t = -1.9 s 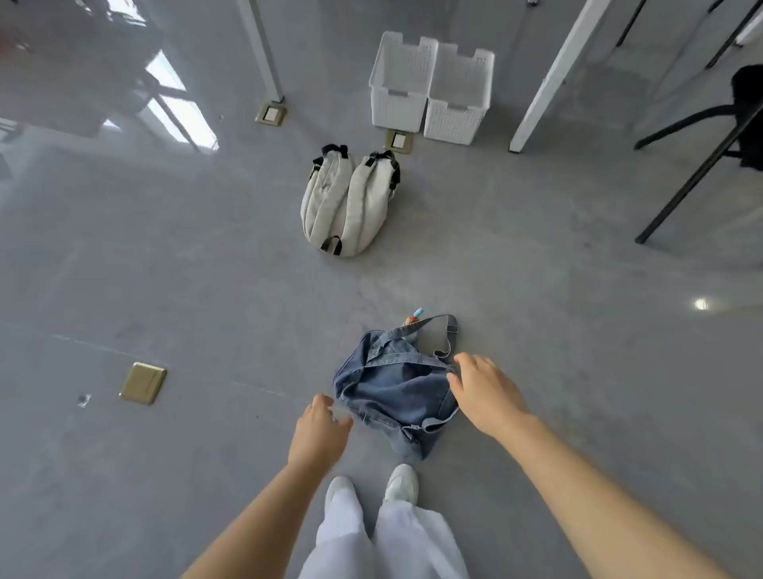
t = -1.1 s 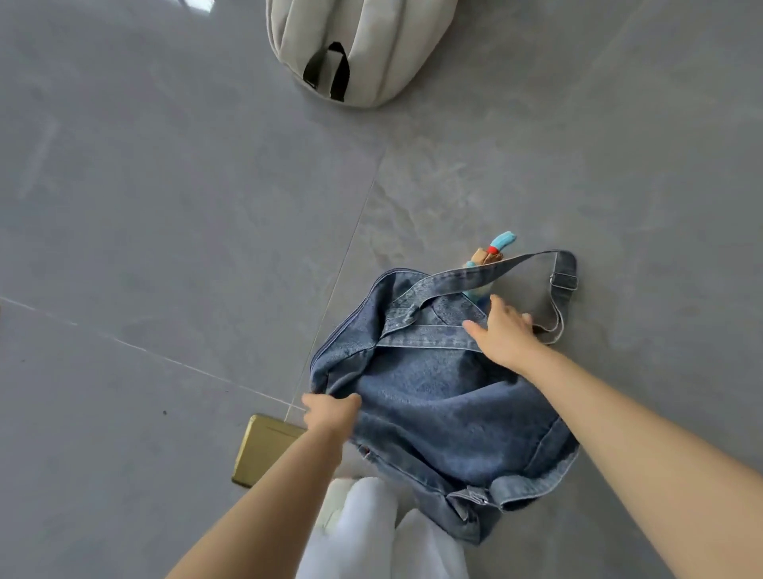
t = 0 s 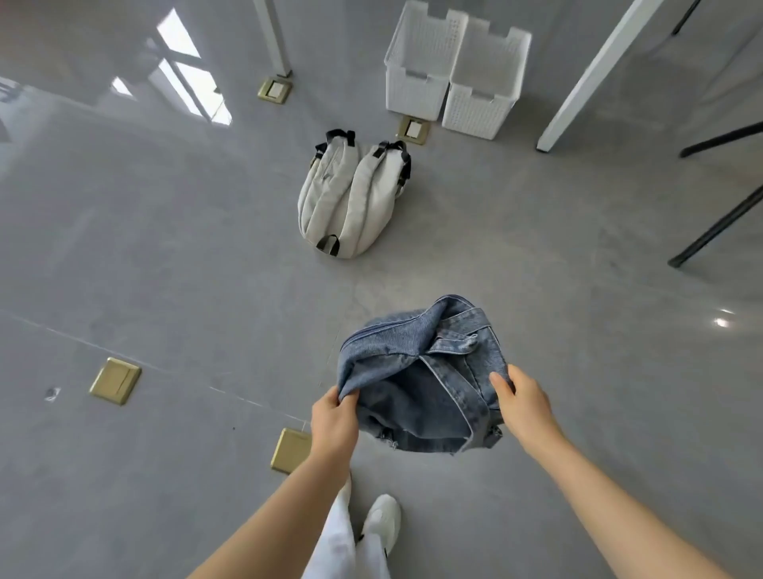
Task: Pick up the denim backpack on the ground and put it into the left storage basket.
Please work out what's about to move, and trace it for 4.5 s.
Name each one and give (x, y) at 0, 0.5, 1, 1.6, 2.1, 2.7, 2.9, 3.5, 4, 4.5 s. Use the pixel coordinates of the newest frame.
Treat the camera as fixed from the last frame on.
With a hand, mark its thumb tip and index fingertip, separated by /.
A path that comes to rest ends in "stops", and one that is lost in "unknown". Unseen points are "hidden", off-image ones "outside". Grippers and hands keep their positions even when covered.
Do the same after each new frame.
blue denim backpack: (421, 380) (469, 227) outside outside outside outside outside outside outside outside
left hand: (353, 393)/(368, 394) (319, 163)/(348, 194) outside outside outside outside outside outside outside outside
right hand: (494, 376)/(504, 398) (651, 195)/(659, 252) outside outside outside outside outside outside outside outside

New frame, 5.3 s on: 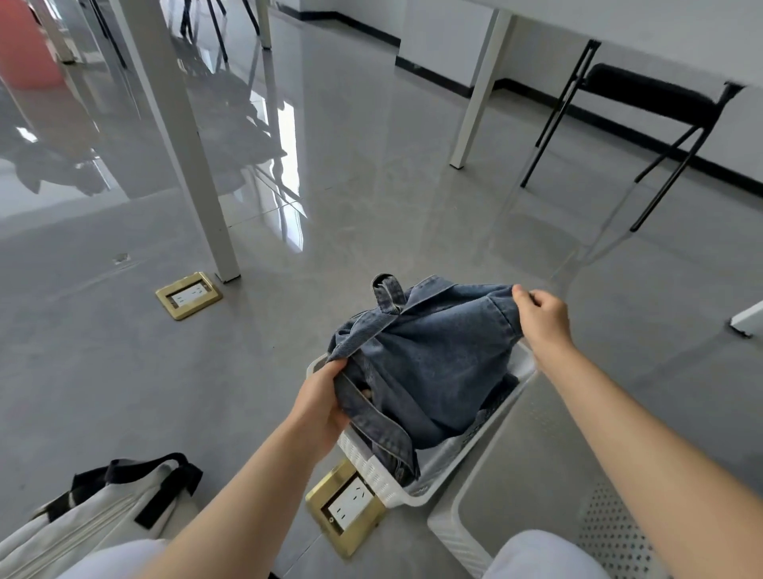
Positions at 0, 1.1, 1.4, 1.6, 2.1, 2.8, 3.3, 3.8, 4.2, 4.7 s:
blue denim backpack: (427, 364) (416, 388) (385, 350) (395, 358) (410, 405) (418, 386) (417, 408) (405, 402) (416, 350) (401, 341)
left hand: (343, 360)/(355, 359) (422, 312)/(422, 307) (511, 297)/(503, 295) (500, 384)/(476, 389) (410, 344)/(389, 329) (416, 283)/(407, 299) (422, 368)/(406, 311) (348, 344)/(382, 336) (400, 271)/(408, 271) (430, 244)/(426, 263)
right hand: (514, 287)/(511, 311) (471, 385)/(459, 378) (497, 282)/(435, 321) (476, 278)/(437, 320) (453, 326)/(442, 316) (453, 295)/(453, 289) (463, 313)/(451, 297) (447, 348)/(414, 328) (492, 234)/(467, 222) (453, 240)/(449, 230)

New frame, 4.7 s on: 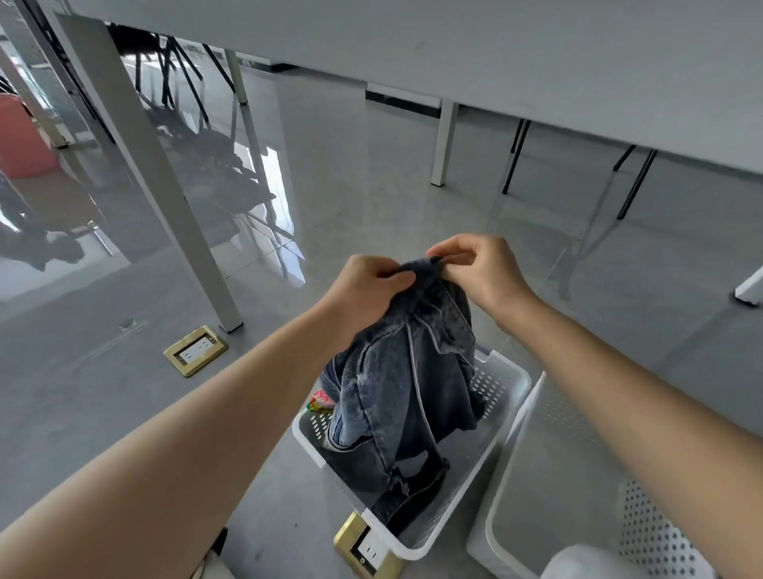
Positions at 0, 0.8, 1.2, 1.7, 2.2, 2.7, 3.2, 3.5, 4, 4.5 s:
blue denim backpack: (399, 370) (359, 356) (345, 359) (334, 369) (341, 352) (332, 358) (377, 378) (411, 371) (435, 392) (453, 373)
white perforated storage basket: (417, 478) (417, 478) (417, 478) (417, 478) (417, 478) (417, 478) (426, 476) (450, 478) (465, 464) (465, 464)
left hand: (411, 275)/(411, 292) (332, 205)/(342, 213) (345, 218)/(353, 224) (355, 231)/(361, 243) (367, 219)/(370, 231) (352, 232)/(357, 247) (386, 252)/(389, 270) (418, 245)/(422, 263) (454, 309)/(444, 293) (402, 378)/(411, 377)
right hand: (433, 266)/(428, 256) (493, 383)/(496, 399) (426, 346)/(410, 336) (342, 371)/(345, 332) (359, 406)/(366, 358) (394, 379)/(403, 388) (443, 427)/(453, 409) (481, 435)/(485, 418) (478, 320)/(468, 326) (515, 284)/(508, 296)

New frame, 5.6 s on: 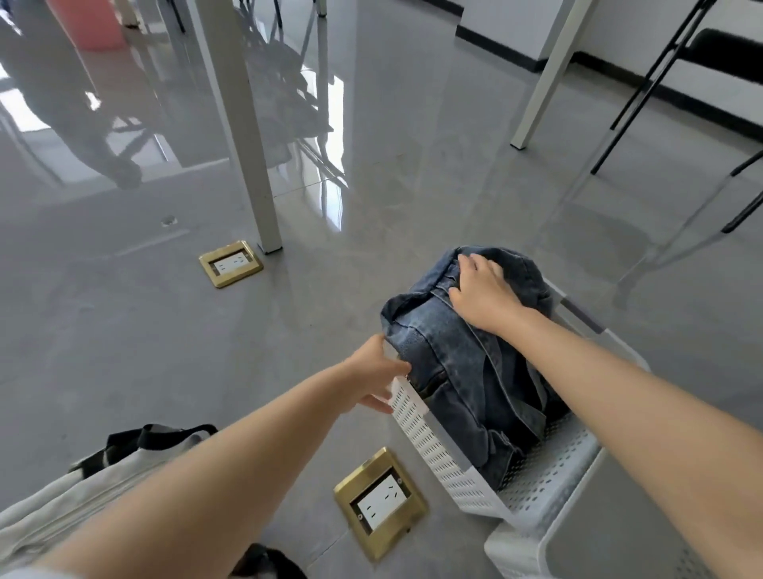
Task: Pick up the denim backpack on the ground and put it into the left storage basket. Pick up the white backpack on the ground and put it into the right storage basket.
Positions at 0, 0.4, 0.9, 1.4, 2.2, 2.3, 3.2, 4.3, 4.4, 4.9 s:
blue denim backpack: (471, 358) (474, 328) stops
white backpack with black straps: (95, 495) (95, 495) outside outside (83, 476) (129, 441) (466, 383) (743, 523) outside outside
white perforated storage basket: (501, 460) (442, 444) stops
left hand: (407, 369)/(386, 336) (170, 461)/(177, 452) outside outside (24, 450)/(43, 445) (48, 388)/(71, 392) (421, 238)/(403, 269) outside/(719, 439) outside/(750, 453) outside
right hand: (453, 286)/(465, 257) (262, 383)/(268, 358) (70, 578)/(76, 496) outside/(77, 490) (131, 364)/(194, 348) (164, 329)/(228, 315) (543, 263)/(541, 282) outside/(734, 467) outside outside

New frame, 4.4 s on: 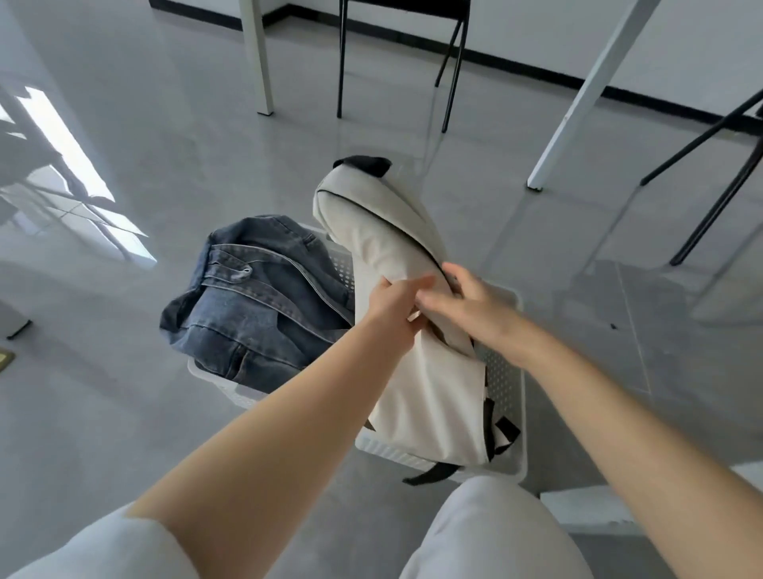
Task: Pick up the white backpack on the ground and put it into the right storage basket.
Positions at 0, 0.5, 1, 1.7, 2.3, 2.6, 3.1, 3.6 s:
white backpack with black straps: (411, 322) (455, 281) (418, 303) (454, 310) (451, 314) (445, 311) (413, 349) (412, 334)
left hand: (438, 286)/(418, 283) (492, 308)/(496, 279) (429, 356)/(429, 345) (429, 421)/(410, 399) (444, 245)/(446, 241) (378, 230)/(376, 221) (430, 246)/(404, 248) (355, 226)/(356, 235)
right hand: (416, 296)/(444, 264) (505, 362)/(523, 323) (441, 276)/(470, 258) (505, 266)/(512, 255) (484, 221)/(491, 223) (499, 224)/(491, 248) (370, 313)/(392, 243) (480, 378)/(476, 346)

